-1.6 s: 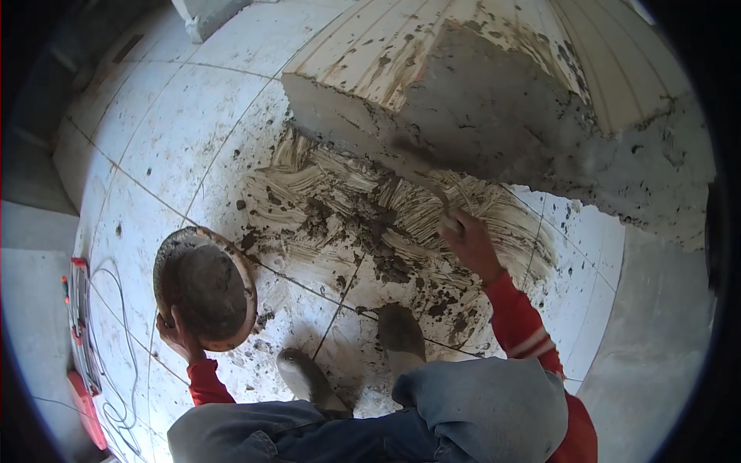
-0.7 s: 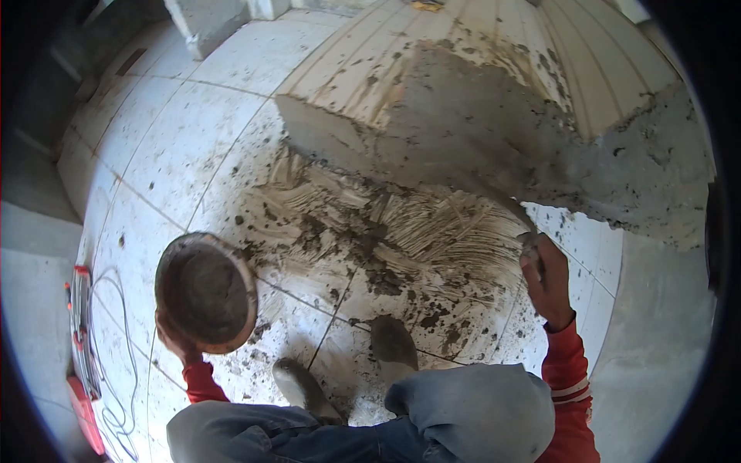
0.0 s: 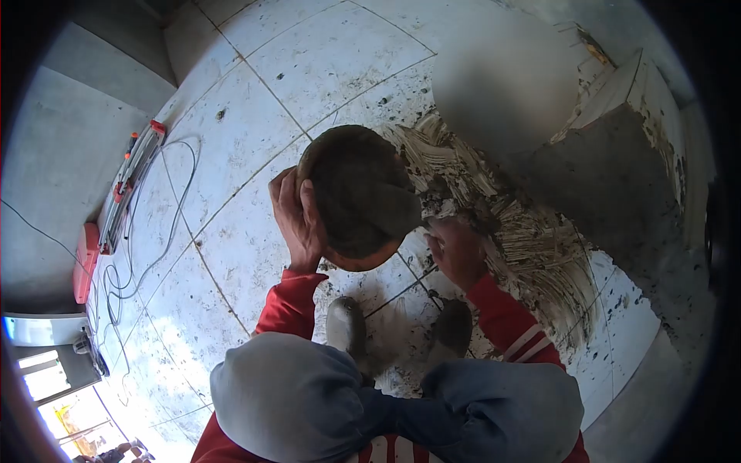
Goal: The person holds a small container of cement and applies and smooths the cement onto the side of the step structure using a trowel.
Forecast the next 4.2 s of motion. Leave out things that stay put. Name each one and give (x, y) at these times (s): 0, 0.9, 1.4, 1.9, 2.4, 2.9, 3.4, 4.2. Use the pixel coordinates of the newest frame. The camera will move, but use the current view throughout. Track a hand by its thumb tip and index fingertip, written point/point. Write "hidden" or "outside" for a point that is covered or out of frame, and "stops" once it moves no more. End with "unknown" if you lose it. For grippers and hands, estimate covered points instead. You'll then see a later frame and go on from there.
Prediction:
round orange cement bowl: (355, 197) (325, 197) (305, 203) stops
steel trowel with wooden handle: (396, 212) (489, 229) (594, 244) (647, 249) (596, 205) (654, 264) (651, 249) (681, 306)
left hand: (309, 180)/(303, 167) (268, 185)/(263, 180) (251, 202)/(257, 198) (252, 202)/(257, 197) (251, 204)/(256, 201) (255, 203)/(261, 202) (251, 202)/(258, 200) (250, 201)/(248, 197)
right hand: (430, 236)/(432, 222) (500, 273)/(511, 262) (607, 250)/(598, 247) (637, 299)/(628, 294) (588, 249)/(591, 257) (641, 307)/(635, 315) (637, 298)/(635, 308) (653, 345)/(647, 353)

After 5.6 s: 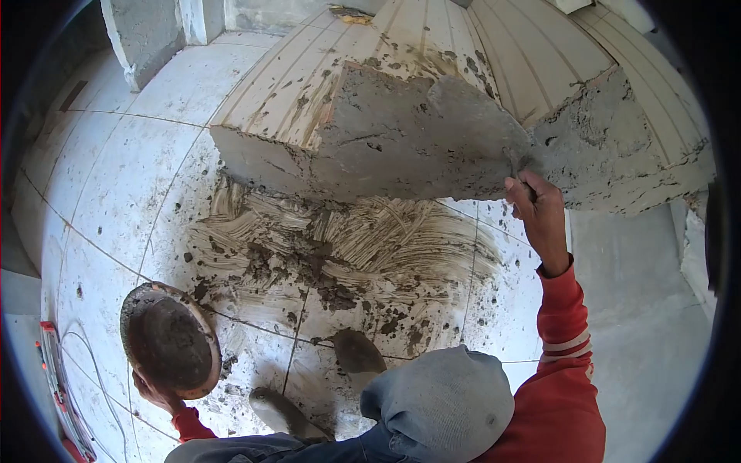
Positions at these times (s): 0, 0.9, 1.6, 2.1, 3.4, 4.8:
steel trowel with wooden handle: (484, 130) (515, 138) (453, 144) (475, 179) (330, 242) (331, 193)
right hand: (507, 182)/(518, 199) (538, 189)/(548, 204) (479, 185)/(493, 199) (486, 229)/(491, 236) (356, 266)/(364, 269) (354, 216)/(365, 224)

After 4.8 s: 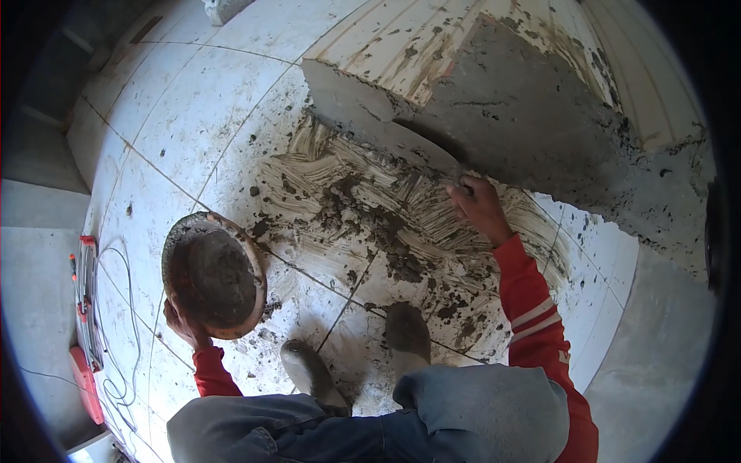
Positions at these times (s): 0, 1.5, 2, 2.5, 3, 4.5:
steel trowel with wooden handle: (428, 155) (451, 136) (404, 214) (436, 191) (456, 206) (398, 152)
right hand: (449, 187)/(458, 198) (463, 182)/(469, 198) (429, 249)/(440, 246) (450, 221)/(457, 215) (473, 233)/(478, 225) (415, 180)/(429, 185)

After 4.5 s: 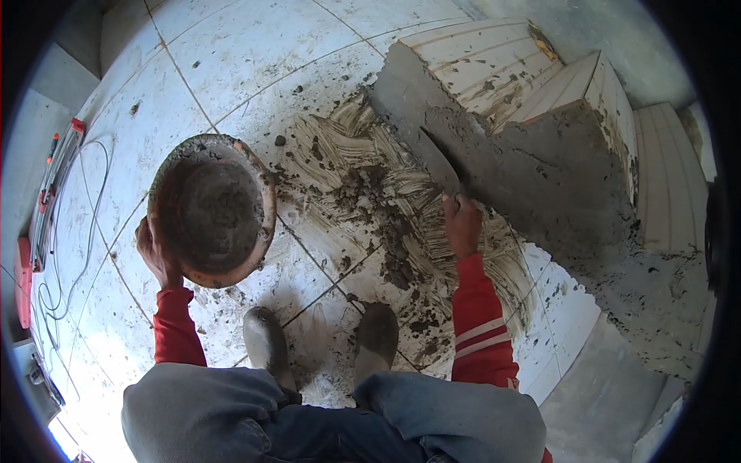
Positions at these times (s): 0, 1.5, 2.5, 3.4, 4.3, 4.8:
steel trowel with wooden handle: (438, 164) (413, 253) (450, 225) (452, 241) (462, 189) (457, 217)
right hand: (444, 196)/(452, 206) (420, 295)/(426, 292) (433, 229)/(423, 233) (436, 273)/(431, 273) (486, 216)/(496, 226) (466, 251)/(472, 240)

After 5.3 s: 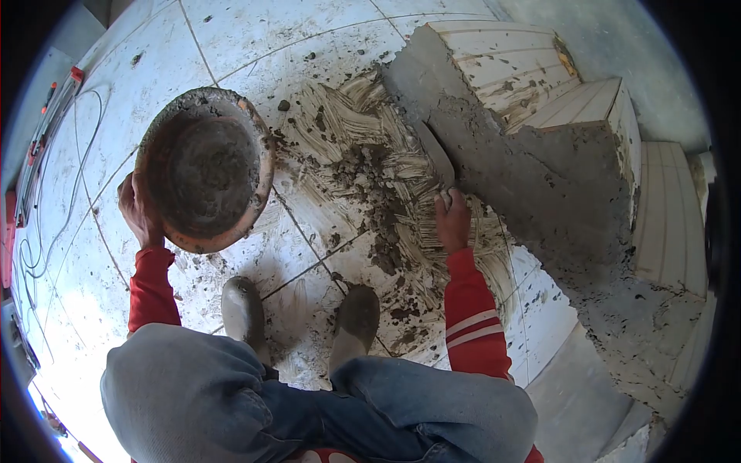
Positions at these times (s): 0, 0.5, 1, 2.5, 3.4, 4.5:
steel trowel with wooden handle: (437, 159) (465, 149) (417, 129) (454, 138) (400, 130) (425, 133)
right hand: (438, 197)/(446, 192) (462, 195)/(470, 190) (421, 165)/(433, 158) (443, 183)/(453, 178) (406, 164)/(417, 157) (419, 173)/(429, 170)

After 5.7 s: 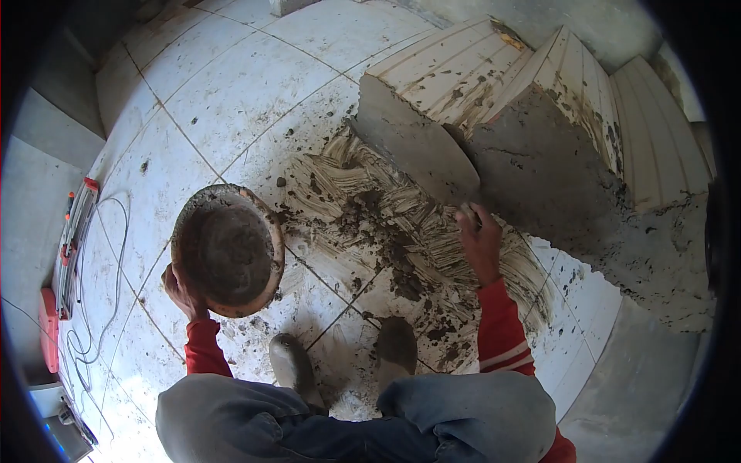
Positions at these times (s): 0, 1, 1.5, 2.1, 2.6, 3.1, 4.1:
round orange cement bowl: (228, 250) (262, 240) (256, 241) (230, 248) stops
steel trowel with wooden handle: (454, 168) (319, 249) (295, 254) (397, 246) (481, 205) (455, 217) (509, 177)
left hand: (174, 261)/(182, 264) (210, 229)/(208, 220) (201, 238)/(199, 231) (177, 265)/(184, 259) (175, 268)/(188, 265) stops
right hand: (462, 213)/(466, 208) (362, 265)/(357, 249) (330, 283)/(334, 269) (411, 287)/(424, 272) (500, 241)/(502, 237) (460, 257)/(467, 251) (520, 222)/(519, 222)

